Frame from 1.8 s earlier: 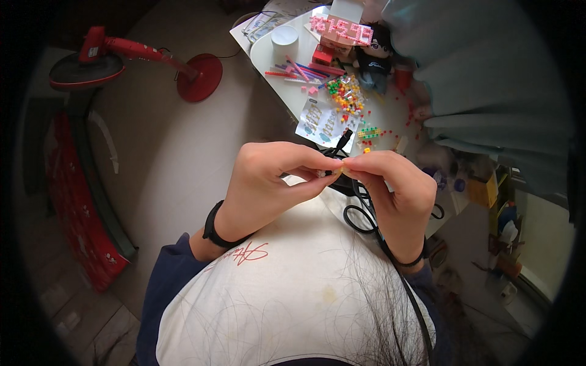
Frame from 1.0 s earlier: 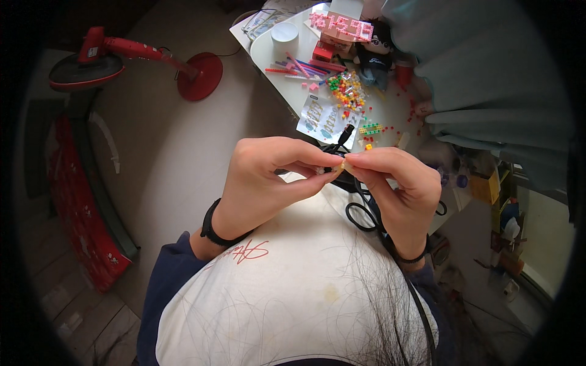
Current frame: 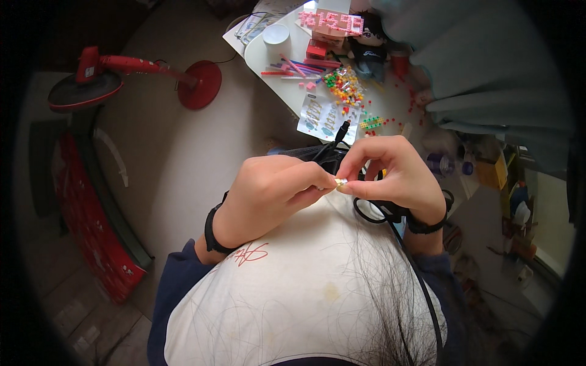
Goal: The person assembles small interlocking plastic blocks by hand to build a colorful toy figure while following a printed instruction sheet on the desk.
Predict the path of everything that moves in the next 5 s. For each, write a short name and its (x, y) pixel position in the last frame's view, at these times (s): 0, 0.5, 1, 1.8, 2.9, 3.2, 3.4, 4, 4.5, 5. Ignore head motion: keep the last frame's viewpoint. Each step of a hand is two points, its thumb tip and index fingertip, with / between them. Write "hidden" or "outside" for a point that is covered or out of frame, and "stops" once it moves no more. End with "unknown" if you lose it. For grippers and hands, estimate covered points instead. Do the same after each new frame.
black, white and tan block strip: (337, 184) (335, 193) (308, 160) (306, 154) (309, 139) (286, 128) (259, 146) (204, 180) (197, 201) (205, 213)
small black block: hidden hidden hidden hidden (372, 96) (377, 122) (310, 137) (235, 176) (224, 203) (223, 216)
left hand: (322, 190)/(325, 183) (319, 194)/(334, 184) (301, 169)/(312, 149) (303, 162)/(312, 144) (303, 150)/(314, 128) (286, 142)/(298, 111) (262, 161)/(266, 131) (209, 192)/(204, 171) (201, 210)/(197, 193) (205, 223)/(199, 209)
right hand: (345, 187)/(344, 177) (346, 192)/(341, 178) (363, 103)/(364, 101) (351, 98)/(354, 98) (376, 99)/(374, 90) (379, 124)/(377, 103) (314, 148)/(308, 123) (238, 185)/(231, 164) (220, 210)/(217, 192) (220, 222)/(216, 208)

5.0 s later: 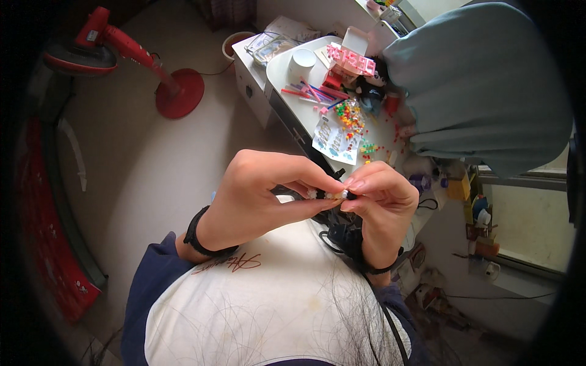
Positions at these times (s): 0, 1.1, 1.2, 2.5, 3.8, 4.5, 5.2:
black, white and tan block strip: (329, 195) (317, 211) (316, 211) (356, 188) (345, 162) stops
small black block: (352, 196) (339, 213) (338, 213) hidden hidden hidden hidden
left hand: (328, 205)/(335, 188) (315, 218)/(323, 204) (315, 219)/(322, 205) (351, 194)/(364, 183) (346, 167)/(350, 155) (349, 167)/(353, 154) (349, 163)/(351, 151)
right hand: (336, 206)/(352, 187) (329, 217)/(341, 205) (329, 217)/(341, 205) (378, 171)/(375, 161) (357, 134)/(358, 136) (358, 134)/(358, 132) (374, 125)/(373, 123)

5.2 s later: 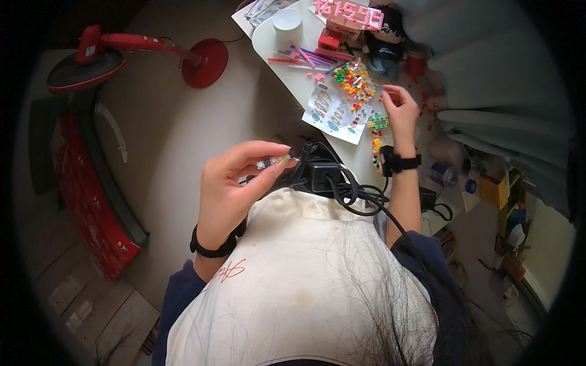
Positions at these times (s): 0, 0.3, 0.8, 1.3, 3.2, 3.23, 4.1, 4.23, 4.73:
black, white and tan block strip: (276, 161) (279, 171) (317, 187) (310, 195) (319, 195) (319, 195) (317, 191) (316, 193) (320, 198)
small white block: hidden (360, 145) (343, 183) (334, 191) (341, 188) (341, 188) (339, 191) stops
left hand: (279, 166)/(283, 150) (293, 176)/(290, 153) (318, 195)/(325, 176) (310, 201)/(316, 186) (317, 198)/(322, 182) (318, 198)/(323, 182) (316, 196)/(321, 180) (315, 198)/(320, 182) (316, 201)/(322, 191)
right hand: (383, 94)/(384, 91) (373, 148)/(369, 131) (345, 186)/(345, 173) (336, 195)/(334, 182) (343, 188)/(340, 178) (344, 188)/(340, 178) (344, 182)/(341, 174) (344, 185)/(339, 178) (332, 204)/(330, 186)

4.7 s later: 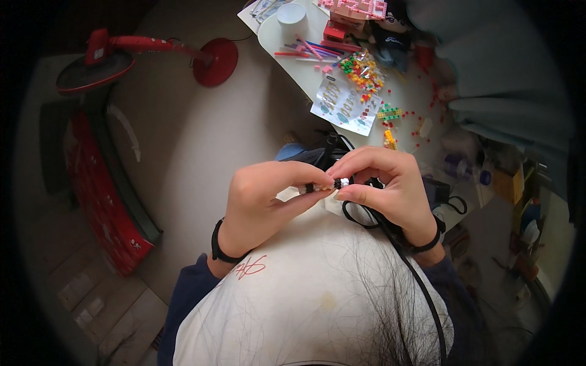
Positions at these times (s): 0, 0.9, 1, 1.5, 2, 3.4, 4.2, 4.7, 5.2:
black, white and tan block strip: (325, 187) (342, 185) (343, 184) (339, 195) (277, 173) (349, 114) stops
small black block: (337, 184) (347, 185) (350, 183) (343, 203) (304, 180) hidden hidden hidden hidden
small white block: (344, 182) (354, 183) (357, 182) (349, 201) (310, 181) hidden hidden hidden hidden
left hand: (321, 191)/(326, 179) (325, 195)/(336, 181) (326, 195)/(337, 180) (328, 206)/(338, 189) (292, 186)/(300, 169) (210, 145)/(211, 133) (256, 124)/(256, 113) (255, 114)/(258, 104) (274, 148)/(281, 127)
right hand: (338, 193)/(336, 174) (346, 195)/(354, 184) (349, 196)/(356, 184) (346, 210)/(344, 199) (355, 186)/(355, 170) (369, 121)/(371, 120) (379, 94)/(381, 92) (374, 89)/(378, 91) (334, 131)/(335, 130)

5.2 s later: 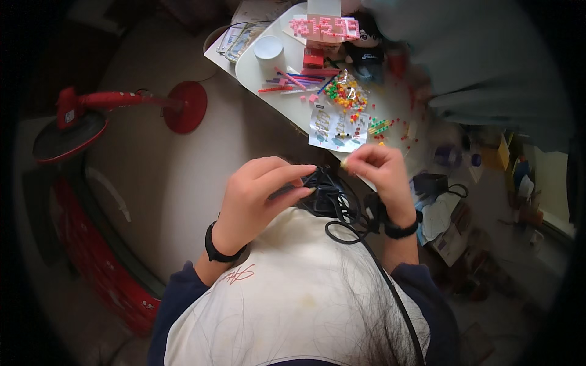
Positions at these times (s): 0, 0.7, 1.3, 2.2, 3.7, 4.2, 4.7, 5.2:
tan and black block piece: hidden hidden hidden hidden hidden hidden (380, 149) (347, 192)
left hand: (305, 193)/(309, 173) (315, 208)/(321, 196) (325, 158)/(333, 143) (295, 175)/(298, 162) (260, 168)/(259, 154) (259, 173)/(262, 164) (289, 191)/(294, 179) (318, 219)/(327, 210)
right hand: (348, 162)/(347, 160) (333, 178)/(330, 177) (358, 105)/(359, 105) (354, 99)/(356, 98) (354, 94)/(359, 98) (376, 98)/(377, 103) (380, 154)/(382, 148) (349, 195)/(351, 186)

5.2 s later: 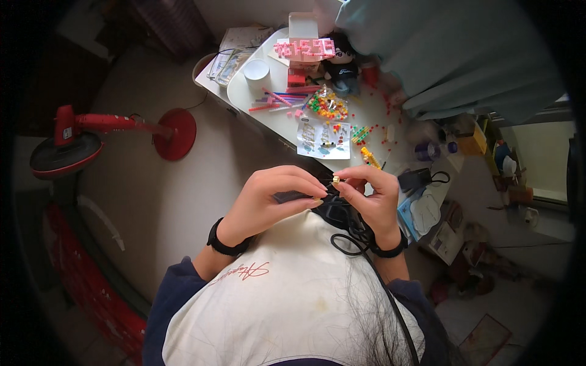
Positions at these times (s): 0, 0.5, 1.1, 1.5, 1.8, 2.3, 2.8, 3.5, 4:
small tan block: hidden hidden (334, 194) (341, 212) (339, 220) (337, 226) (332, 227) (320, 225) (322, 227)
tan and black block piece: (336, 180) (355, 177) (381, 171) (366, 211) (349, 226) (345, 226) (337, 227) (324, 225) (327, 226)
left hand: (313, 205)/(320, 194) (322, 192)/(330, 184) (328, 200)/(334, 185) (332, 215)/(338, 202) (331, 225)/(333, 213) (327, 232)/(326, 222) (322, 233)/(322, 222) (311, 231)/(310, 221) (313, 232)/(311, 222)
right hand: (337, 183)/(338, 174) (337, 184)/(339, 176) (380, 173)/(387, 166) (368, 213)/(375, 203) (354, 224)/(356, 215) (345, 228)/(347, 216) (336, 228)/(336, 218) (325, 224)/(323, 214) (327, 225)/(326, 216)

